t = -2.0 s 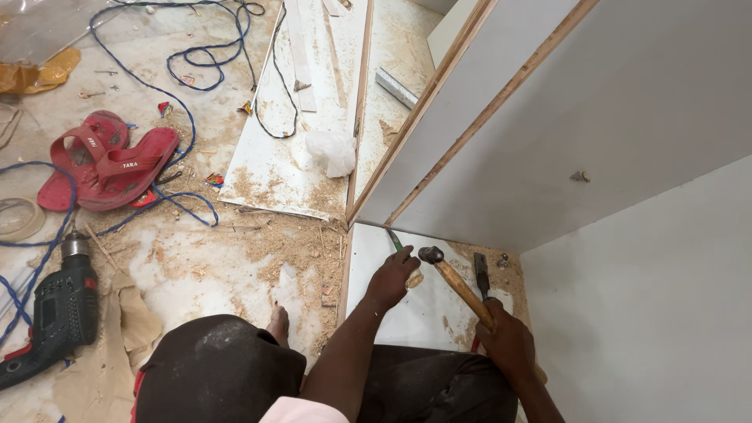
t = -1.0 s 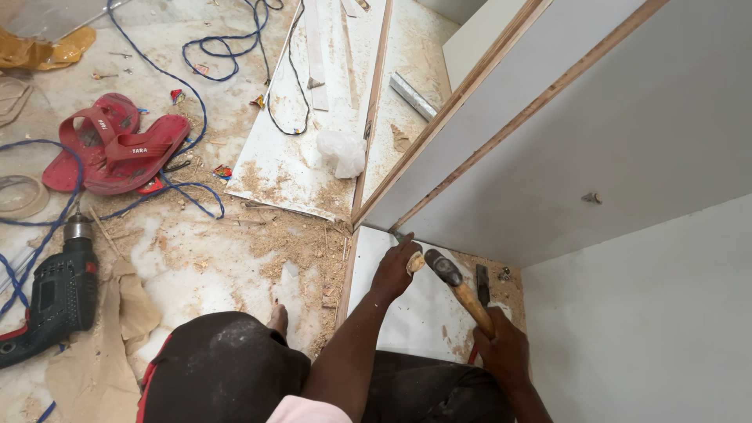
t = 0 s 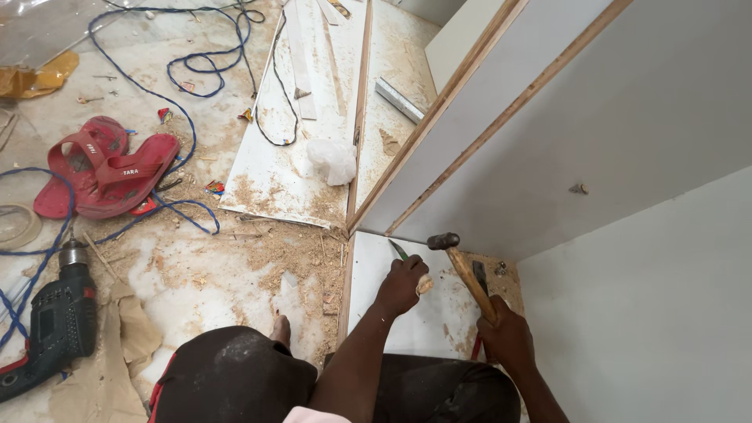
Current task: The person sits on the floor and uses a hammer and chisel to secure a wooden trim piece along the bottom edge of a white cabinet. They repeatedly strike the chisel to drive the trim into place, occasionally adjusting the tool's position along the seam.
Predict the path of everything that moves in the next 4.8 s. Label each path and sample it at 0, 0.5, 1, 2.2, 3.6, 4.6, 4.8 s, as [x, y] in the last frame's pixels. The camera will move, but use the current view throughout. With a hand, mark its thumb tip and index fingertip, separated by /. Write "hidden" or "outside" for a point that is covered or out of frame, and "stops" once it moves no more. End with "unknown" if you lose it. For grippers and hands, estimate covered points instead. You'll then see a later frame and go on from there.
wooden-handled ball-peen hammer: [474, 286] [468, 292] [457, 295] [460, 306] [489, 300] [458, 318] [462, 324]
green chisel with pale wooden handle: [409, 263] [405, 256] [405, 256] [403, 249] [421, 260] [401, 260] [401, 258]
left hand: [411, 289]/[425, 271] [409, 273]/[416, 262] [412, 268]/[411, 240] [412, 260]/[413, 246] [430, 275]/[438, 262] [415, 276]/[411, 266] [415, 274]/[411, 262]
right hand: [481, 319]/[486, 304] [478, 325]/[482, 310] [469, 324]/[473, 308] [465, 332]/[470, 319] [489, 338]/[492, 324] [473, 340]/[477, 322] [475, 343]/[479, 327]

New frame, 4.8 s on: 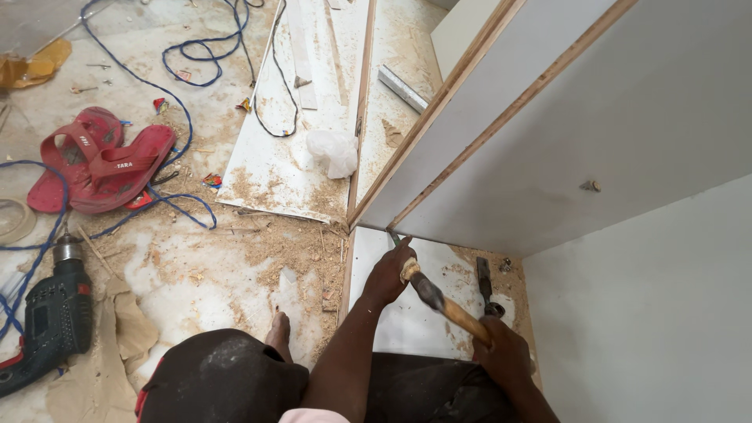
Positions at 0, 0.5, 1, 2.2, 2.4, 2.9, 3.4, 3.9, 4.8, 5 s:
wooden-handled ball-peen hammer: [463, 318] [454, 302] [462, 288] [476, 301] [481, 304] [474, 301] [474, 290] [482, 291] [490, 304] [483, 303]
green chisel with pale wooden handle: [402, 251] [402, 245] [405, 239] [411, 248] [411, 246] [409, 243] [407, 241] [415, 243] [414, 254] [408, 258]
left hand: [416, 268]/[412, 256] [415, 260]/[409, 232] [419, 248]/[417, 239] [424, 262]/[424, 249] [423, 261]/[423, 246] [424, 252]/[422, 239] [423, 250]/[420, 239] [426, 252]/[429, 250] [419, 264]/[428, 253] [416, 273]/[421, 265]
right hand: [476, 338]/[480, 322] [467, 329]/[471, 313] [471, 323]/[481, 295] [481, 338]/[486, 327] [481, 335]/[488, 324] [474, 326]/[482, 313] [484, 325]/[489, 307] [492, 333]/[495, 312] [492, 345]/[492, 335] [487, 342]/[491, 329]

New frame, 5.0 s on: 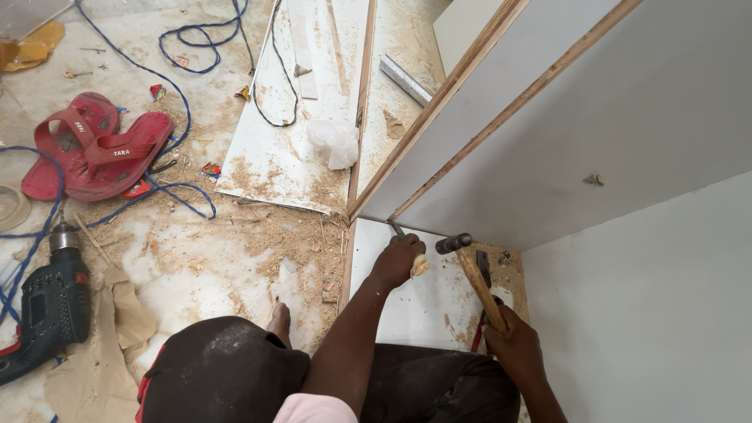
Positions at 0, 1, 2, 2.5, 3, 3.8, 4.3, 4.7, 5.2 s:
wooden-handled ball-peen hammer: [482, 290] [474, 318] [460, 315] [447, 299] [449, 289] [531, 327] [498, 345] [488, 347] [481, 346]
green chisel with pale wooden handle: [408, 246] [402, 244] [401, 242] [399, 236] [399, 231] [416, 283] [397, 295] [389, 288] [396, 267]
left hand: [416, 261]/[421, 253] [411, 256]/[412, 249] [409, 249]/[412, 240] [410, 247]/[409, 238] [404, 241]/[408, 234] [418, 289]/[419, 290] [403, 303]/[398, 270] [397, 279]/[391, 273] [400, 266]/[402, 263]
right hand: [486, 328]/[489, 316] [479, 331]/[484, 315] [469, 325]/[473, 310] [462, 324]/[466, 307] [463, 313]/[464, 299] [505, 351]/[509, 345] [473, 372]/[477, 366] [466, 374]/[468, 369] [459, 373]/[464, 374]

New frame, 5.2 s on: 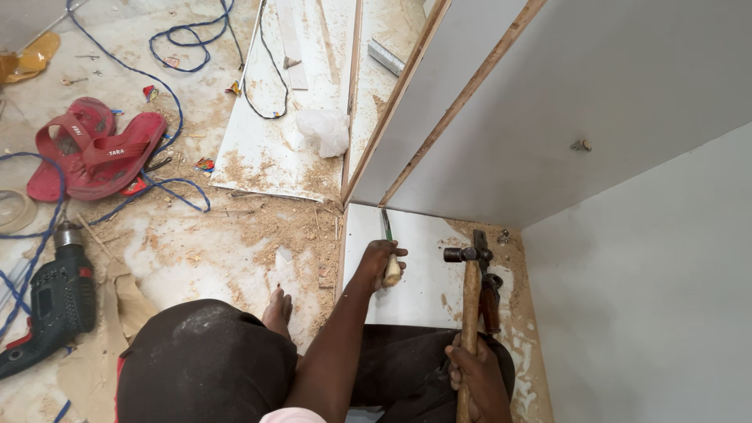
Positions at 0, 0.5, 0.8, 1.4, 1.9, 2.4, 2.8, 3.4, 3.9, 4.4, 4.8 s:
wooden-handled ball-peen hammer: [470, 317] [474, 302] [479, 286] [448, 314] [448, 292] [453, 301] [462, 318] [466, 316] [456, 308] stops
left hand: [393, 245]/[396, 243] [394, 229]/[397, 235] [395, 225]/[396, 236] [393, 228]/[393, 237] [391, 230]/[392, 240] [390, 233]/[393, 238] [395, 244]/[390, 242] [394, 224]/[397, 234] stops
right hand: [448, 344]/[454, 345] [454, 337]/[460, 338] [466, 310]/[467, 313] [458, 322]/[462, 306] [458, 304]/[464, 294] [462, 314]/[469, 304] [471, 331]/[478, 313] [474, 330]/[480, 312] [467, 323]/[471, 301] stops

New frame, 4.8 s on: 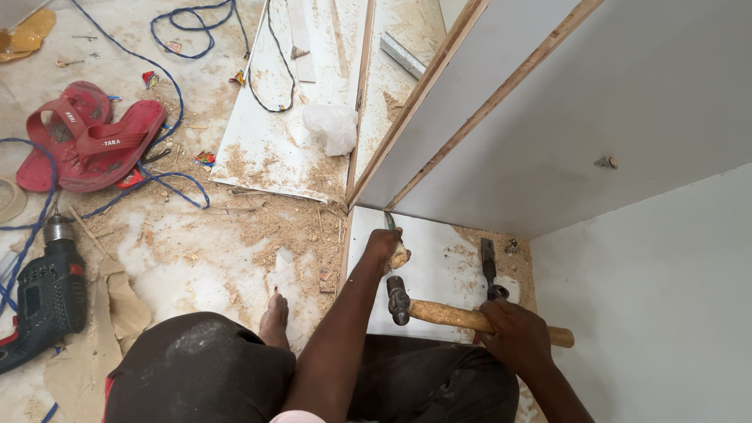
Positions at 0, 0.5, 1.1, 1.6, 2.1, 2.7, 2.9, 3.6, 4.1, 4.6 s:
wooden-handled ball-peen hammer: [466, 318] [468, 320] [458, 304] [472, 310] [472, 319] [468, 311] [467, 310] [462, 307] [458, 301] [457, 315]
left hand: [402, 228]/[402, 239] [401, 227]/[402, 239] [397, 227]/[399, 238] [397, 262]/[391, 253] [402, 235]/[404, 245] [398, 228]/[400, 237] stops
right hand: [479, 335]/[484, 315] [483, 331]/[483, 315] [468, 316]/[476, 308] [477, 327]/[485, 312] [478, 336]/[486, 316] [476, 327]/[484, 312] [475, 325]/[484, 313] [473, 320]/[481, 309] [463, 311]/[471, 302] [464, 322]/[470, 310]

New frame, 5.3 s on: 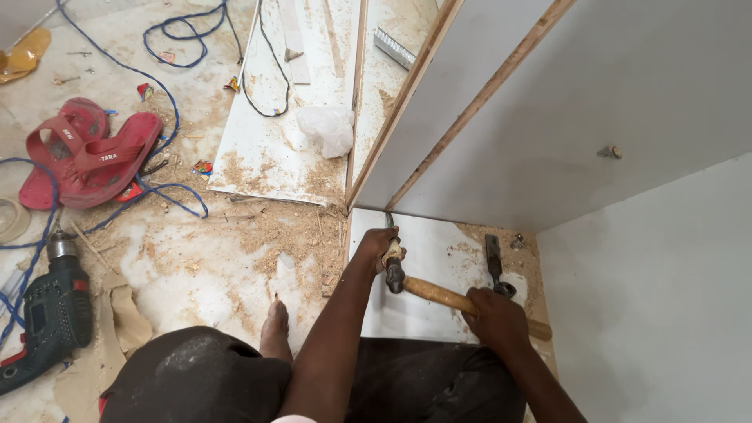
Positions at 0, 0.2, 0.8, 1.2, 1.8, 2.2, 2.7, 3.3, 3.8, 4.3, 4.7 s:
wooden-handled ball-peen hammer: [456, 301] [454, 318] [461, 306] [469, 314] [468, 315] [471, 315] [464, 320] [450, 331] [462, 331] [473, 306] [457, 287]
green chisel with pale wooden handle: [391, 239] [393, 239] [392, 247] [391, 251] [395, 246] [394, 246] [391, 245] [391, 245] [389, 250] [388, 259] hidden
left hand: [396, 227]/[398, 237] [397, 228]/[399, 239] [405, 254]/[398, 246] [398, 250]/[395, 251] [403, 234]/[403, 245] [402, 236]/[402, 247] [400, 231]/[399, 244] [399, 232]/[400, 243] [398, 252]/[392, 249] [390, 269]/[385, 259] [397, 238]/[394, 233]
right hand: [465, 313]/[471, 304] [465, 324]/[466, 313] [468, 318]/[477, 309] [478, 328]/[485, 315] [477, 331]/[484, 318] [480, 330]/[488, 317] [477, 335]/[481, 317] [465, 322]/[466, 314] [478, 344]/[480, 329] [472, 319]/[485, 318] [443, 310]/[462, 304]

